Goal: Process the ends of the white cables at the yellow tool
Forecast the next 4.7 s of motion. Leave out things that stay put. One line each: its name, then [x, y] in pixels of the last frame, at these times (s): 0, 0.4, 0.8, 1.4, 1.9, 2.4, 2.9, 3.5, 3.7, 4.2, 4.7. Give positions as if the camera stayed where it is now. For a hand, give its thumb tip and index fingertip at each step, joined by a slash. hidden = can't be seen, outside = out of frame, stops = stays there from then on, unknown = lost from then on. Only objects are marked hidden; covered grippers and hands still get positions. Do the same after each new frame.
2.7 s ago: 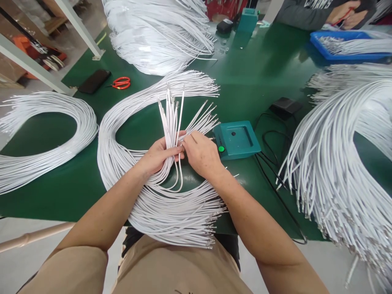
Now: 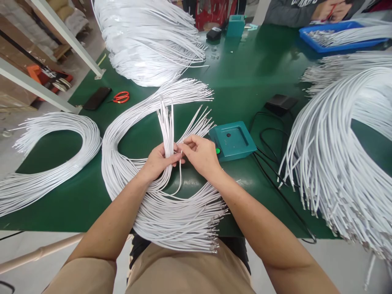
left hand: [182, 156]/[179, 151] [180, 153]/[173, 149] [181, 153]/[171, 149] [178, 152]/[170, 148] [178, 153]/[172, 146] [179, 154]/[172, 146] [180, 152]/[181, 140] [183, 151]/[182, 142] [185, 152]/[183, 145] [184, 152]/[182, 147] [180, 153]/[177, 139]
right hand: [180, 145]/[182, 148] [179, 142]/[179, 146] [179, 134]/[178, 145] [178, 139]/[179, 146] [180, 148]/[185, 151] [177, 144]/[176, 148] [183, 145]/[181, 149] [200, 143]/[196, 145] [201, 142]/[197, 145] [209, 133]/[210, 124] [190, 138]/[183, 141]

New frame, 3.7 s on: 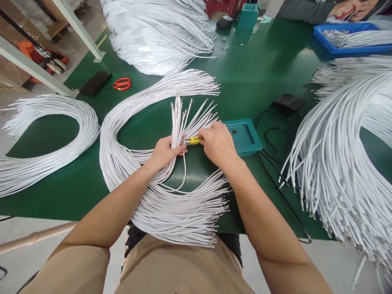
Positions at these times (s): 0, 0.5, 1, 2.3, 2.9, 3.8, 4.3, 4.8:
bunch of white cables: [176, 137] [175, 137] [169, 137] [173, 139] [166, 135] [170, 137] stops
single white cable: hidden hidden hidden [177, 164] [184, 177] [188, 180] stops
left hand: [189, 146]/[187, 139] [188, 147]/[186, 141] [184, 147]/[181, 133] [184, 150]/[183, 143] [181, 144]/[172, 137] [187, 148]/[178, 143] [188, 150]/[179, 143] [185, 147]/[184, 133]
right hand: [206, 137]/[201, 140] [215, 129]/[217, 119] [196, 132]/[188, 135] [188, 133]/[190, 138] [180, 149]/[181, 145] [188, 135]/[185, 137] [188, 134]/[186, 143] [189, 139]/[187, 146]

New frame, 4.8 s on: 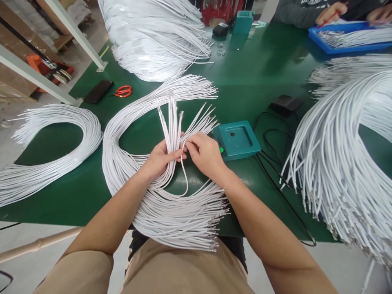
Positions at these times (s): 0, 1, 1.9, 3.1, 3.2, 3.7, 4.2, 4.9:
single white cable: [187, 183] [188, 181] [183, 170] hidden hidden hidden hidden hidden
left hand: [184, 151]/[183, 137] [188, 151]/[186, 141] [181, 148]/[176, 136] [191, 147]/[183, 141] [194, 150]/[185, 143] [194, 147]/[188, 136] [194, 151]/[186, 143] [189, 147]/[184, 138]
right hand: [188, 143]/[186, 149] [204, 140]/[199, 141] [173, 183]/[175, 186] [189, 139]/[189, 140] [191, 138]/[192, 137] [194, 138]/[194, 142] [191, 133]/[193, 146] [192, 136]/[188, 139]

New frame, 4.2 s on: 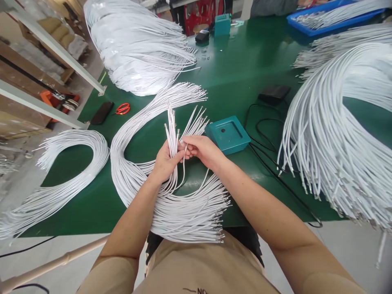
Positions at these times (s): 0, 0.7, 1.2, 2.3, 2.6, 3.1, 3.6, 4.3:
bunch of white cables: [173, 145] [169, 144] [171, 144] [174, 146] [169, 144] [163, 146] [170, 148] [170, 145]
single white cable: [184, 176] [183, 173] [183, 176] [184, 177] [183, 177] [189, 178] [190, 198] hidden
left hand: [188, 151]/[181, 146] [183, 148]/[178, 141] [182, 149]/[182, 140] [185, 152]/[183, 143] [180, 150]/[178, 142] [175, 149]/[173, 141] [180, 151]/[178, 146] [185, 151]/[182, 148]
right hand: [182, 135]/[186, 146] [184, 138]/[181, 141] [182, 146]/[183, 147] [199, 138]/[198, 132] [197, 138]/[195, 130] [181, 184]/[183, 186] [193, 199]/[192, 202] [176, 144]/[181, 145]

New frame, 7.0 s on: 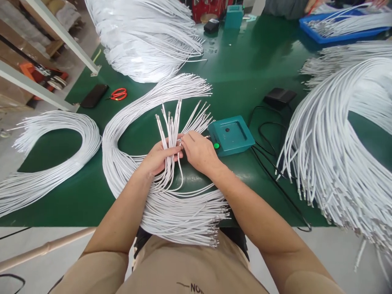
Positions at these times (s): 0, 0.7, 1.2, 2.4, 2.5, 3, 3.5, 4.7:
single white cable: hidden hidden hidden [178, 165] [181, 165] [187, 175] [187, 175] [187, 179]
left hand: [183, 148]/[184, 137] [183, 148]/[181, 138] [185, 150]/[183, 140] [185, 151]/[183, 145] [181, 145]/[179, 141] [185, 146]/[178, 142] [183, 144]/[177, 140] [183, 145]/[183, 134]
right hand: [184, 141]/[182, 143] [201, 138]/[197, 141] [206, 130]/[206, 124] [186, 134]/[187, 138] [183, 139]/[186, 145] [180, 139]/[183, 138] [183, 137]/[184, 143] [185, 140]/[183, 146]

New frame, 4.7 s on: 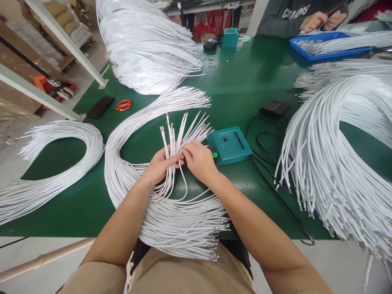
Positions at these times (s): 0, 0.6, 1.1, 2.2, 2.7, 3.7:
left hand: [182, 154]/[182, 143] [183, 154]/[179, 145] [184, 156]/[182, 148] [176, 149]/[175, 145] [180, 154]/[177, 152] [184, 155]/[174, 153]
right hand: [184, 149]/[182, 155] [198, 148]/[194, 148] [198, 146]/[194, 147] [175, 198]/[178, 198] [182, 147]/[187, 155] [182, 143]/[187, 153]

